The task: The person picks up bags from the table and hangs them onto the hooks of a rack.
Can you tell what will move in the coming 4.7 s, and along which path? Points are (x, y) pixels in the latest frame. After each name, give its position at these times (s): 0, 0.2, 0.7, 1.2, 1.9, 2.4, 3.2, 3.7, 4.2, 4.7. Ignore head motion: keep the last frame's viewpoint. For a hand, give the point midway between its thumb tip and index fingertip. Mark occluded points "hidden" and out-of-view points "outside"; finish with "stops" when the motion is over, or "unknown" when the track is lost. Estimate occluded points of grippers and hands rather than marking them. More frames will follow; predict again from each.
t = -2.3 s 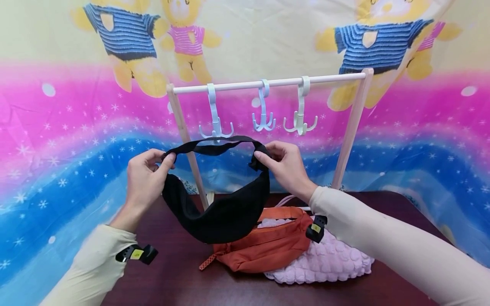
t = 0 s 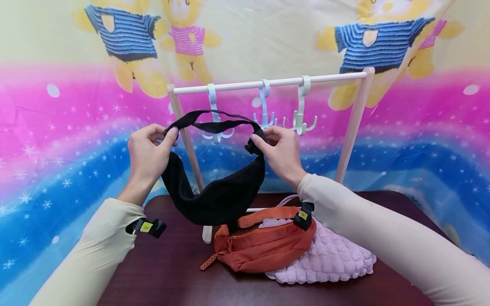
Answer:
black waist bag: (217, 200) (216, 199) (217, 196) (217, 196) (218, 199) (217, 202) (218, 205) (218, 209) (217, 211) (217, 214)
left hand: (178, 131) (179, 129) (180, 126) (180, 128) (182, 135) (183, 140) (187, 147) (188, 151) (188, 153) (188, 155)
right hand: (255, 136) (255, 135) (256, 134) (255, 134) (253, 141) (253, 145) (252, 152) (251, 156) (250, 159) (248, 163)

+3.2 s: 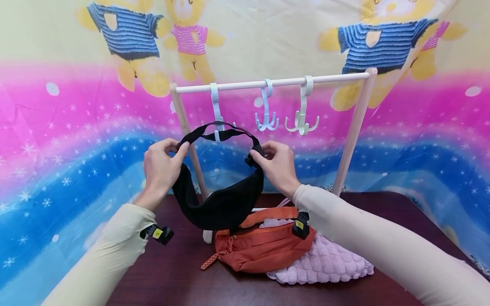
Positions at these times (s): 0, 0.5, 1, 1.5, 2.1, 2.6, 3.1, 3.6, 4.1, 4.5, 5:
black waist bag: (220, 205) (220, 209) (219, 211) (219, 214) (219, 216) (218, 218) (218, 221) (218, 223) (218, 226) stops
left hand: (189, 146) (190, 150) (190, 152) (190, 155) (191, 157) (191, 158) (193, 161) (195, 164) (196, 167) stops
right hand: (255, 151) (253, 156) (252, 159) (250, 163) (251, 166) (251, 167) (250, 171) (249, 175) (246, 180) (244, 183) (240, 184)

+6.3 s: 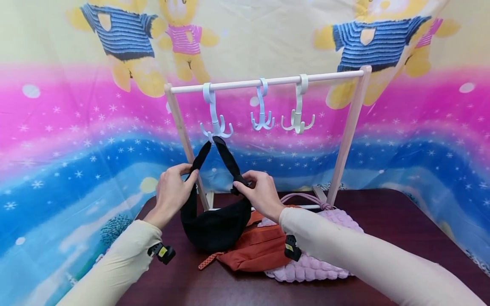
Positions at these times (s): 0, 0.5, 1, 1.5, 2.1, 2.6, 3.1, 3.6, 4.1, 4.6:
black waist bag: (215, 228) (214, 228) (213, 226) (211, 223) (211, 224) (213, 223) (214, 216) stops
left hand: (199, 168) (198, 168) (197, 166) (195, 166) (193, 167) (189, 170) (187, 173) (190, 180) (196, 189) (207, 203)
right hand: (237, 182) (237, 182) (240, 181) (241, 182) (244, 183) (250, 184) (263, 176) (273, 180) (279, 188) (288, 198)

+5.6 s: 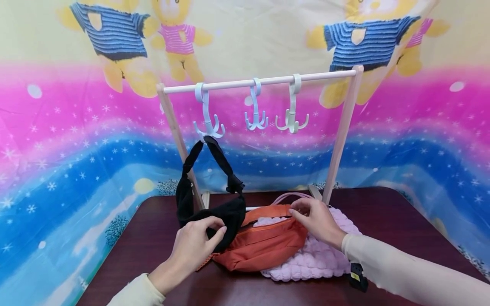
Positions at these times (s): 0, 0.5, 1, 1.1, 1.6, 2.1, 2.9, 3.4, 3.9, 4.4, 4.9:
left hand: (228, 228) (247, 235) (258, 236) (258, 234) (250, 228) (239, 225) (230, 226) stops
right hand: (292, 211) (293, 213) (294, 210) (294, 210) (294, 208) (296, 209) (294, 210) (296, 212) (297, 215) (300, 220) (292, 217)

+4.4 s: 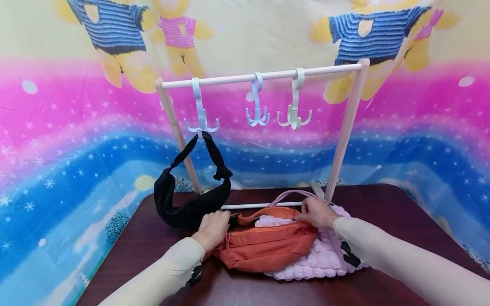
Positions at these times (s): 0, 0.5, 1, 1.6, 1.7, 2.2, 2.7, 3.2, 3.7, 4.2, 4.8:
orange waist bag: (265, 244) (265, 245) (266, 245) (266, 247) (267, 248) (271, 257) (273, 265) stops
pink quilted bag: (325, 252) (325, 252) (325, 252) (327, 256) (329, 257) (336, 270) (342, 278) stops
left hand: (230, 224) (229, 224) (230, 225) (233, 225) (234, 225) (238, 230) (239, 235) (242, 236) stops
right hand: (303, 218) (294, 216) (294, 220) (299, 227) (302, 229) (309, 238) (313, 245) stops

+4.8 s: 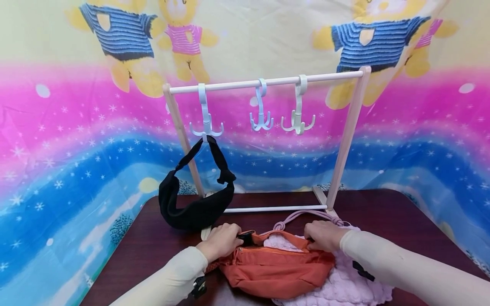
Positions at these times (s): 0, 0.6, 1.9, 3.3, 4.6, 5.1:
left hand: (244, 242) (245, 240) (241, 232) (241, 224) (242, 217) (243, 216)
right hand: (313, 249) (313, 245) (310, 237) (305, 225) (302, 220) (301, 219)

